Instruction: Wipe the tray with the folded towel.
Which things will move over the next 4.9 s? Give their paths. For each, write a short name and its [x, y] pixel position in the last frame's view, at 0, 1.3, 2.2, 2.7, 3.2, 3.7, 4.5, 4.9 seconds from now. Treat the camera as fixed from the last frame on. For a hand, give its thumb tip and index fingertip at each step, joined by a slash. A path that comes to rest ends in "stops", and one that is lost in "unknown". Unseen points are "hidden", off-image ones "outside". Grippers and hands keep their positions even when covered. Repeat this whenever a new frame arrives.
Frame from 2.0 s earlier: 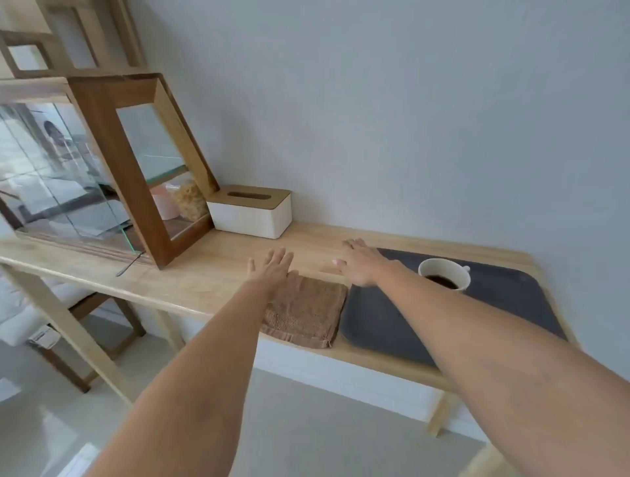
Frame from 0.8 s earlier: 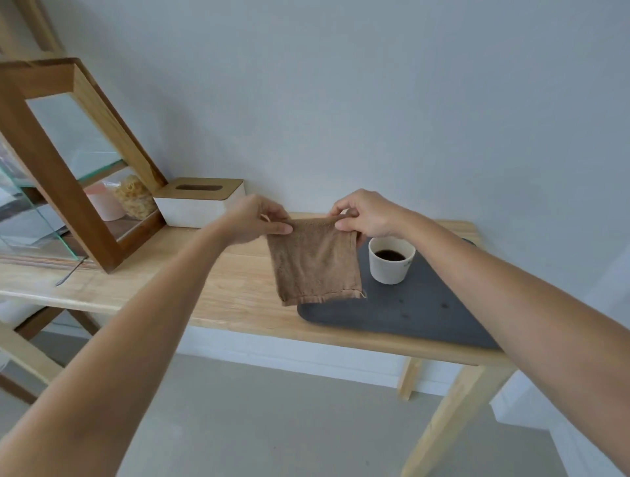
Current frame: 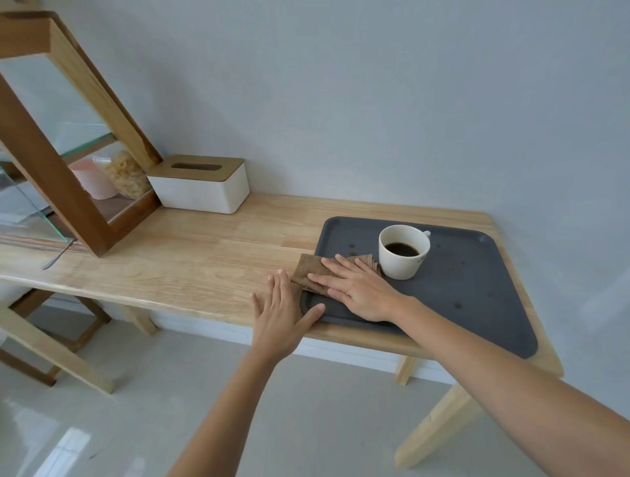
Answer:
brown folded towel: [333, 273] [348, 262] [463, 311] [426, 311] [466, 309] stops
white coffee cup: [403, 252] [403, 252] [403, 252] [403, 252] [403, 252] [403, 252] [364, 228] [355, 224]
left hand: [322, 302]/[280, 269] [333, 312]/[306, 271] [332, 313]/[306, 271] [335, 315]/[308, 273] [335, 314]/[309, 273] [394, 266]/[371, 235] [356, 232]/[350, 213] [346, 232]/[340, 213]
right hand: [329, 287]/[310, 272] [332, 272]/[325, 248] [456, 320]/[431, 300] [412, 318]/[387, 301] [460, 318]/[431, 303] [440, 270]/[446, 242] [381, 237]/[381, 218] [371, 234]/[374, 214]

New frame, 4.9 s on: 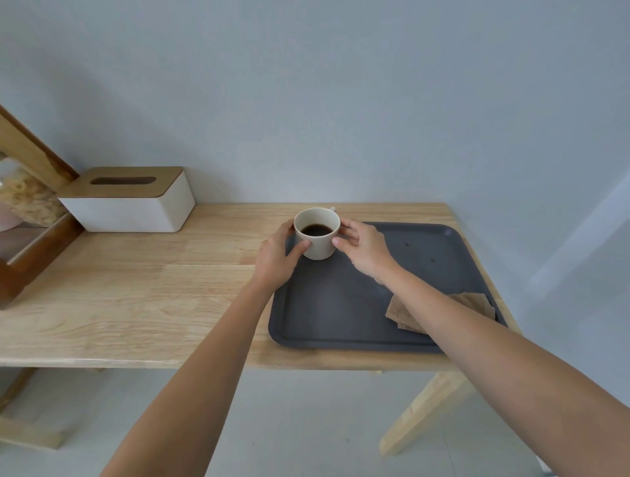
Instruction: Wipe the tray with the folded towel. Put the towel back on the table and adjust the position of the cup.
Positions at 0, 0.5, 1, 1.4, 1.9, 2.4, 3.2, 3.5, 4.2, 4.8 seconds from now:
brown folded towel: [440, 313] [437, 311] [377, 254] [393, 237] [429, 273] [427, 261] [400, 292] [423, 253] [396, 297] [403, 299]
left hand: [308, 242]/[299, 221] [331, 297]/[294, 273] [338, 304]/[307, 273] [339, 303]/[306, 272] [339, 303]/[306, 273] [337, 306]/[306, 274] [321, 299]/[306, 272] [323, 299]/[308, 272] [324, 299]/[307, 274] [356, 289]/[361, 286]
right hand: [335, 241]/[335, 218] [426, 329]/[404, 299] [359, 258]/[349, 239] [379, 239]/[372, 222] [413, 278]/[407, 253] [410, 260]/[407, 236] [389, 301]/[371, 278] [408, 254]/[400, 235] [392, 319]/[376, 288] [434, 281]/[432, 292]

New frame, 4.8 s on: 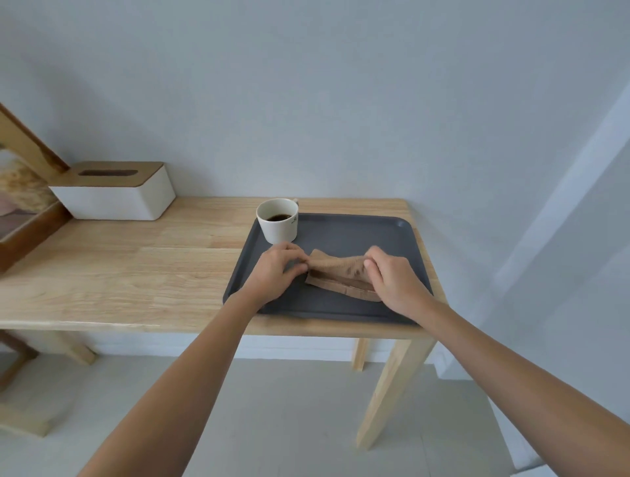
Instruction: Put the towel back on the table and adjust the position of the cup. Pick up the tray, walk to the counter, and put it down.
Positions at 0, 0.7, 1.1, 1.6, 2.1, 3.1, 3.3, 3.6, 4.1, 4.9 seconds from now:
brown folded towel: [343, 274] [272, 226] [171, 216] [153, 258] [185, 281] stops
white coffee cup: [278, 220] [278, 220] [278, 220] [278, 220] [278, 220] [281, 220] [280, 220] [300, 227] [330, 239] [333, 242]
left hand: [305, 267]/[310, 264] [226, 185]/[234, 185] [130, 176]/[137, 181] [125, 207]/[133, 213] [164, 298]/[180, 250] [277, 239]/[270, 211] [278, 234]/[269, 210] [296, 238]/[286, 214] [327, 252]/[314, 225] [254, 243]/[247, 239]
right hand: [368, 258]/[368, 268] [290, 203]/[306, 201] [192, 194]/[213, 193] [183, 215]/[190, 221] [202, 291]/[221, 252] [303, 229]/[302, 215] [302, 227]/[296, 216] [319, 231]/[316, 220] [350, 246]/[346, 234] [412, 264]/[414, 250]

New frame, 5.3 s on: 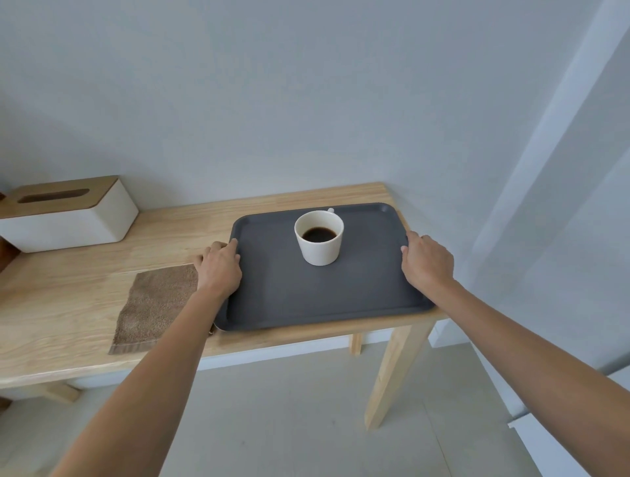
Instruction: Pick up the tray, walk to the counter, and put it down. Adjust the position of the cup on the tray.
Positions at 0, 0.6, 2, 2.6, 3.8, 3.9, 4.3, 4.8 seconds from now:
white coffee cup: [319, 237] [351, 231] outside outside outside outside outside outside
dark gray tray: [321, 267] [343, 264] outside outside outside stops
left hand: [233, 256]/[234, 245] [257, 234]/[260, 221] outside outside outside outside outside outside
right hand: [409, 244]/[412, 237] [448, 253]/[447, 249] outside outside outside outside outside outside

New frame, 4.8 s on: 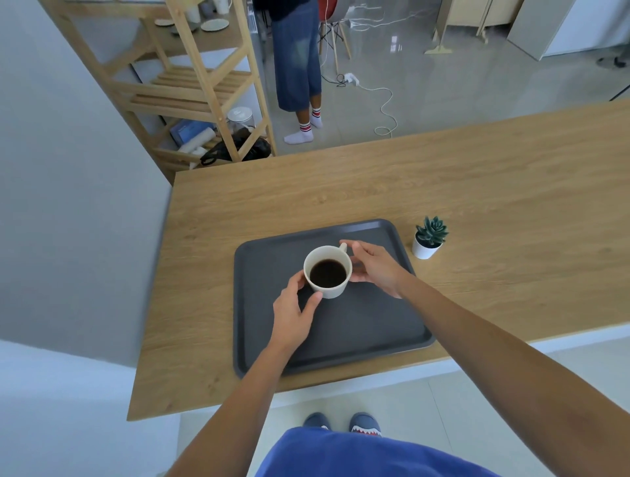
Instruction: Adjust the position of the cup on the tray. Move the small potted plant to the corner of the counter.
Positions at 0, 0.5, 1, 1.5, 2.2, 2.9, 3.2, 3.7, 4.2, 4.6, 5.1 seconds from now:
small succulent in white pot: [428, 239] [428, 239] [428, 239] [428, 239] [428, 239] [428, 239] [429, 234] [374, 181] [243, 178] [197, 173] [185, 167]
left hand: [320, 293]/[309, 271] [311, 284]/[310, 263] [313, 284]/[308, 260] [310, 283]/[303, 259] [302, 264]/[291, 244] [414, 237]/[407, 233] [417, 234]/[428, 235] [361, 178]/[366, 181] [224, 177]/[237, 179] [178, 172]/[194, 173] [168, 165]/[183, 168]
right hand: [354, 244]/[339, 245] [363, 267]/[355, 257] [358, 274]/[357, 265] [358, 274]/[357, 267] [382, 268]/[381, 259] [456, 246]/[447, 242] [451, 239]/[437, 236] [393, 186]/[378, 189] [260, 180]/[252, 178] [212, 176]/[207, 174] [198, 172]/[194, 167]

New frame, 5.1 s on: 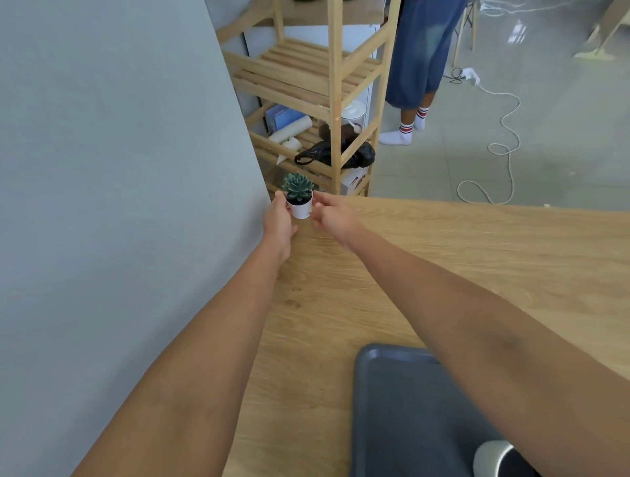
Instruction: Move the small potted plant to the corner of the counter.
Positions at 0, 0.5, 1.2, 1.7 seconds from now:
left hand: [282, 194]/[296, 196] [293, 210]/[297, 208] [428, 475]/[408, 428] outside/[427, 475]
right hand: [316, 208]/[309, 196] [366, 207]/[359, 192] outside/[607, 428] outside

